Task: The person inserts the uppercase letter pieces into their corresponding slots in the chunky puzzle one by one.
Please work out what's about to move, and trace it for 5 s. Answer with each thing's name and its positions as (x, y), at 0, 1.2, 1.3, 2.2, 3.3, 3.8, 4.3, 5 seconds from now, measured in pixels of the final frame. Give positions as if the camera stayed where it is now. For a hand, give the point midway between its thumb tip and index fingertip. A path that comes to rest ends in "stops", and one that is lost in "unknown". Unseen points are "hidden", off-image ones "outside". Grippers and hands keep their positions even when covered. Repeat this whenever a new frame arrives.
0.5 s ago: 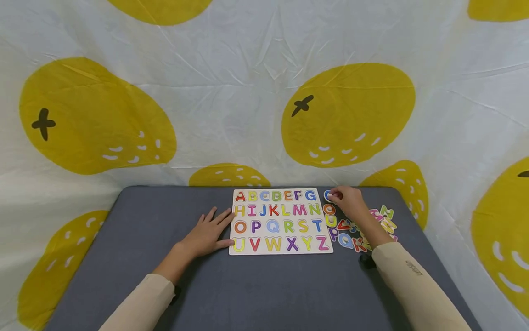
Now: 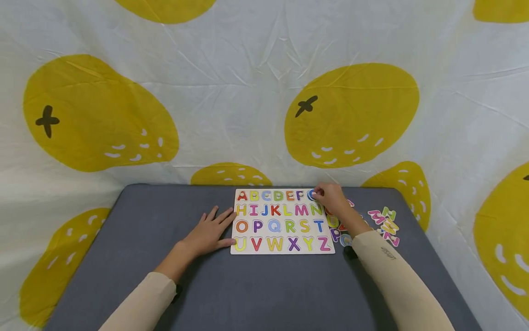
yellow letter H piece: (336, 199) (336, 199) (336, 199) (336, 199) (335, 198) (327, 199) (292, 202) (247, 209)
right hand: (319, 196) (317, 196) (317, 196) (345, 194) (342, 199) (334, 200) (299, 204) (253, 209)

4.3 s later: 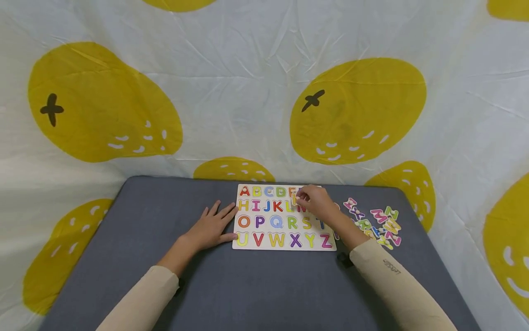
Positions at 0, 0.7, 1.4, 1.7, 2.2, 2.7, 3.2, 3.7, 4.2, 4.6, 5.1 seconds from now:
yellow letter H piece: (295, 199) (249, 204) (242, 205) stops
pink letter I piece: (350, 204) (350, 204) (350, 204) (350, 204) (350, 204) (350, 204) (350, 203) (350, 203) (337, 201) (310, 199) (279, 200)
right hand: (302, 201) (256, 204) (247, 205) (248, 203) (279, 198) (329, 200) (356, 203) (356, 203) (342, 201) (315, 200) (282, 201)

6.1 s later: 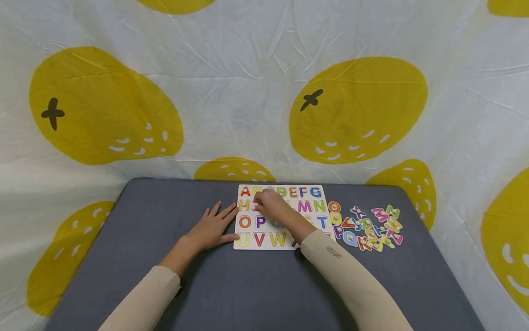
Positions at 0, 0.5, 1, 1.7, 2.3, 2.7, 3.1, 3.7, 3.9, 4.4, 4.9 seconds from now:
blue letter J piece: (358, 226) (358, 226) (358, 226) (358, 226) (357, 223) (345, 216) (320, 211) (278, 208) (272, 207) stops
right hand: (259, 205) (270, 205) (309, 211) (361, 221) (362, 223) (352, 217) (326, 211) (283, 206) (277, 207) (273, 207) (282, 206)

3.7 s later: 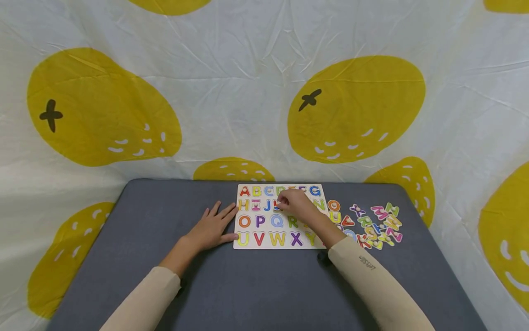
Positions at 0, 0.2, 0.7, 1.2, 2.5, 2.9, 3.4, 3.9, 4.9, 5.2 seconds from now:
blue letter J piece: (278, 207) (271, 206) stops
red letter K piece: (364, 241) (364, 241) (364, 241) (364, 241) (362, 241) (362, 241) (353, 232) (322, 219) (279, 204) (278, 205)
right hand: (283, 206) (276, 207) (272, 206) (281, 205) (363, 239) (367, 242) (358, 233) (328, 220) (282, 205) (279, 205)

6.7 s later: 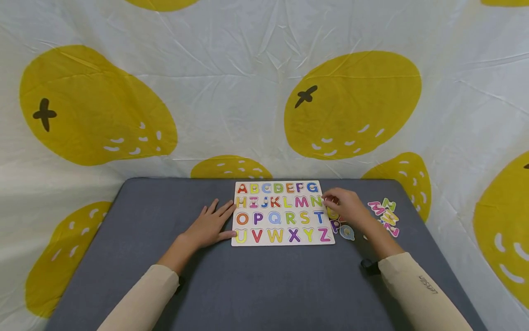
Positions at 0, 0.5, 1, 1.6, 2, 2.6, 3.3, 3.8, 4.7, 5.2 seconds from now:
yellow-green letter L piece: (373, 240) (373, 240) (373, 240) (371, 239) (370, 236) (342, 217) (298, 203) (287, 202) stops
right hand: (329, 202) (349, 206) (366, 224) (376, 241) (376, 238) (350, 220) (306, 206) (291, 203) (290, 202) (318, 201)

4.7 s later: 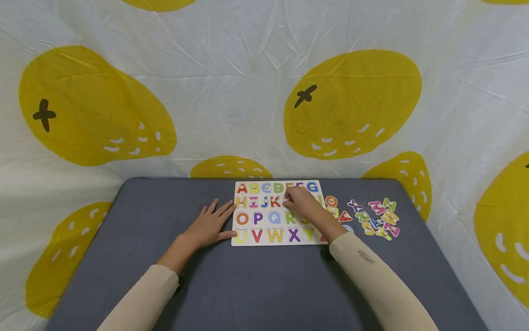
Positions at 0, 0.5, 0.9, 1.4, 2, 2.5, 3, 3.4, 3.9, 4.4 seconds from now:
pink letter M piece: (376, 208) (376, 208) (375, 207) (375, 207) (375, 206) (355, 198) (328, 197) (306, 200) (300, 201) (301, 202)
right hand: (290, 202) (318, 201) (356, 202) (381, 205) (384, 206) (362, 200) (333, 198) (311, 199) (304, 202) (305, 200)

